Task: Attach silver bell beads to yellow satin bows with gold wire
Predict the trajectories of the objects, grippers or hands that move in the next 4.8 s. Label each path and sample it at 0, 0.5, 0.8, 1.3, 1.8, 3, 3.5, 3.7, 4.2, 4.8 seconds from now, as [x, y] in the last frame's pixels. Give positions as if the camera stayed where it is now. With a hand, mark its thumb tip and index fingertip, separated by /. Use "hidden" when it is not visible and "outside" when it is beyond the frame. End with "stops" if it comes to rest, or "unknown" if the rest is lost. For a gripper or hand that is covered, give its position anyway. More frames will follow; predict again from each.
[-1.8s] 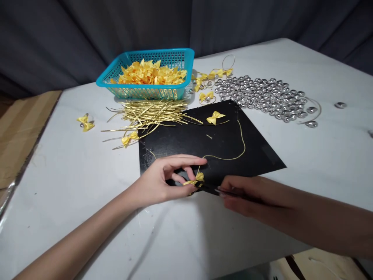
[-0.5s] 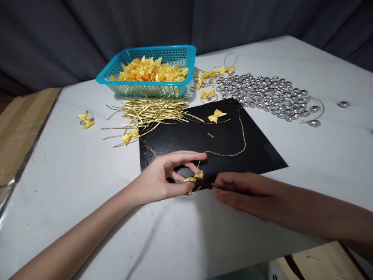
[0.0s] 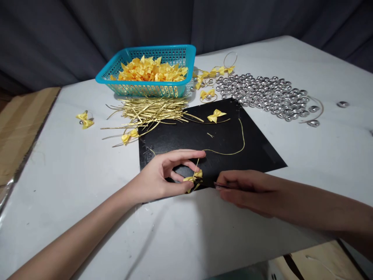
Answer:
yellow satin bow with silver bell: [194, 177] [193, 176] [194, 176] [192, 175] [192, 175] [186, 166] [185, 156] [186, 154] [186, 161] [185, 153]
pink thread snips: [217, 184] [251, 162] [238, 174] [217, 181] [216, 180] [258, 129] stops
gold thread with needle: [233, 154] [232, 152] [235, 151] [232, 151] [232, 150] [230, 136] [242, 152] [265, 159] [206, 177] [197, 166]
left hand: [195, 186]/[208, 157] [194, 183]/[204, 152] [195, 183]/[204, 152] [193, 183]/[203, 150] [194, 183]/[202, 149] [188, 175]/[196, 155] [185, 159]/[185, 157] [184, 156]/[184, 157] [189, 160]/[190, 159] [184, 154]/[185, 149]
right hand: [217, 195]/[232, 201] [246, 169]/[269, 183] [235, 179]/[253, 190] [213, 190]/[228, 198] [213, 191]/[229, 198] unknown

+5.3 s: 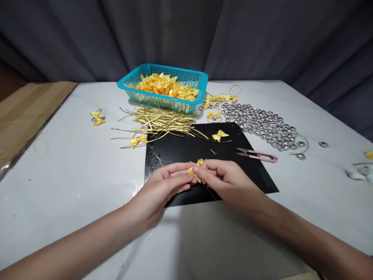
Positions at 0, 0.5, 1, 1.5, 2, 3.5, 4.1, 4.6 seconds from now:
yellow satin bow with silver bell: [196, 170] [196, 167] [198, 169] [198, 169] [181, 160] [195, 172] [192, 168] [196, 180]
gold thread with needle: [210, 191] [209, 191] [208, 191] [189, 162] [197, 172] [217, 182] [206, 180] [210, 193]
left hand: [197, 173]/[199, 168] [195, 167]/[194, 168] [197, 169]/[196, 171] [196, 171]/[195, 174] [181, 159]/[180, 164] [195, 169]/[192, 176] [190, 163]/[187, 167] [196, 173]/[194, 180]
right hand: [190, 169]/[204, 185] [195, 170]/[204, 186] [197, 170]/[202, 186] [196, 174]/[201, 187] [206, 180]/[220, 193] [229, 185]/[233, 194] [220, 186]/[230, 197] [218, 196]/[214, 196]

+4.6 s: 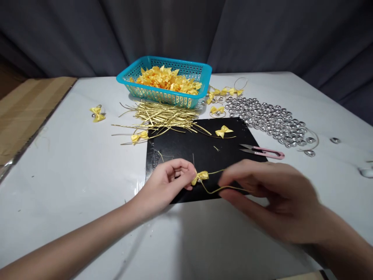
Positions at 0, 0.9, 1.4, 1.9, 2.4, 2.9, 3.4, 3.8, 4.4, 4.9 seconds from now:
yellow satin bow with silver bell: [199, 177] [200, 177] [192, 168] [203, 188] [194, 173] [195, 174] [201, 179] [201, 180] [201, 179] [197, 181]
gold thread with needle: [213, 191] [216, 172] [205, 188] [213, 170] [205, 188] [209, 185] [205, 190] [202, 192] [202, 191] [200, 170]
left hand: [199, 170]/[196, 178] [198, 170]/[196, 176] [191, 162]/[190, 169] [203, 180]/[198, 189] [195, 166]/[193, 175] [194, 166]/[192, 175] [203, 174]/[200, 181] [200, 179]/[202, 175] [202, 176]/[205, 181] [199, 175]/[200, 181]
right hand: [222, 195]/[217, 195] [221, 188]/[200, 176] [225, 201]/[241, 215] [221, 160]/[221, 166] [221, 195]/[227, 206] [215, 165]/[217, 173] [199, 168]/[201, 170] [200, 165]/[202, 172] [200, 165]/[200, 172] [204, 146]/[207, 155]

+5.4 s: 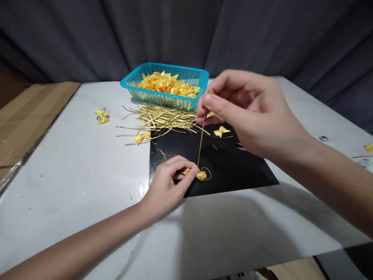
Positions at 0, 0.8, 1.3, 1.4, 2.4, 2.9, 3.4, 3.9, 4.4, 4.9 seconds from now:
yellow satin bow with silver bell: [197, 175] [195, 174] [191, 167] [189, 164] [189, 162] [188, 165] [188, 166] [187, 166] [191, 166] [192, 167]
gold thread with needle: [201, 143] [186, 142] [180, 142] [182, 139] [182, 140] [182, 140] [182, 141] [182, 141] [182, 141] [184, 144]
left hand: [198, 169]/[199, 176] [196, 169]/[199, 176] [192, 162]/[192, 167] [190, 159]/[191, 164] [191, 158]/[191, 165] [191, 158]/[192, 166] [192, 158]/[192, 164] [191, 157]/[191, 163] [194, 159]/[193, 164] [193, 160]/[193, 165]

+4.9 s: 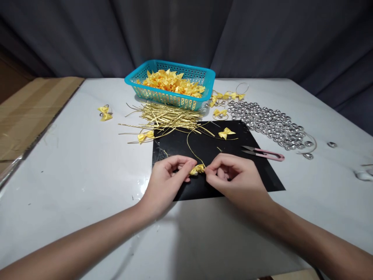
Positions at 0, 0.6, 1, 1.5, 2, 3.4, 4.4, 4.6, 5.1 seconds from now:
yellow satin bow with silver bell: [197, 170] [199, 170] [202, 172] [202, 169] [205, 170] [206, 174] [208, 171] [208, 174] [206, 176]
gold thread with needle: [189, 145] [195, 144] [223, 145] [228, 161] [234, 183] hidden [223, 188] [223, 193] [202, 164]
left hand: [198, 162]/[198, 167] [201, 164]/[200, 168] [201, 168]/[202, 174] [201, 171]/[202, 172] [203, 172]/[204, 172] [207, 175]/[209, 175] [207, 176]/[205, 172] [206, 173]/[205, 173] [206, 172]/[206, 178]
right hand: [209, 173]/[209, 179] [202, 148]/[199, 157] [254, 103]/[240, 115] unknown

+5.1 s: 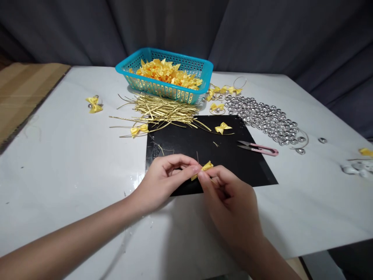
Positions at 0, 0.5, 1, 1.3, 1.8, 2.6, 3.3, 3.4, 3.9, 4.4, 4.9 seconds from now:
yellow satin bow with silver bell: [202, 170] [202, 179] [204, 186] [201, 179] [200, 175] [199, 177] [197, 176] [197, 175] [198, 178] [199, 180] [199, 177]
gold thread with needle: [198, 158] [211, 188] [202, 169] [209, 167] [198, 161] [202, 181] [208, 168] [209, 174] [195, 181] [208, 187] [206, 185]
left hand: [202, 166]/[201, 172] [203, 172]/[201, 181] [205, 178]/[201, 188] [202, 172]/[199, 180] [202, 171]/[200, 176] [199, 170]/[195, 178] [198, 168]/[192, 177] [198, 168]/[193, 177] [200, 171]/[195, 179] [201, 173]/[197, 181] [196, 169]/[199, 174]
right hand: [201, 172]/[200, 186] [219, 180]/[214, 185] [200, 157]/[201, 161] [221, 167]/[214, 168] [199, 184]/[198, 190] [224, 195]/[209, 188] [228, 172]/[218, 174] [230, 183]/[218, 182] [204, 199]/[197, 202] [198, 164]/[198, 167] [198, 162]/[200, 171]

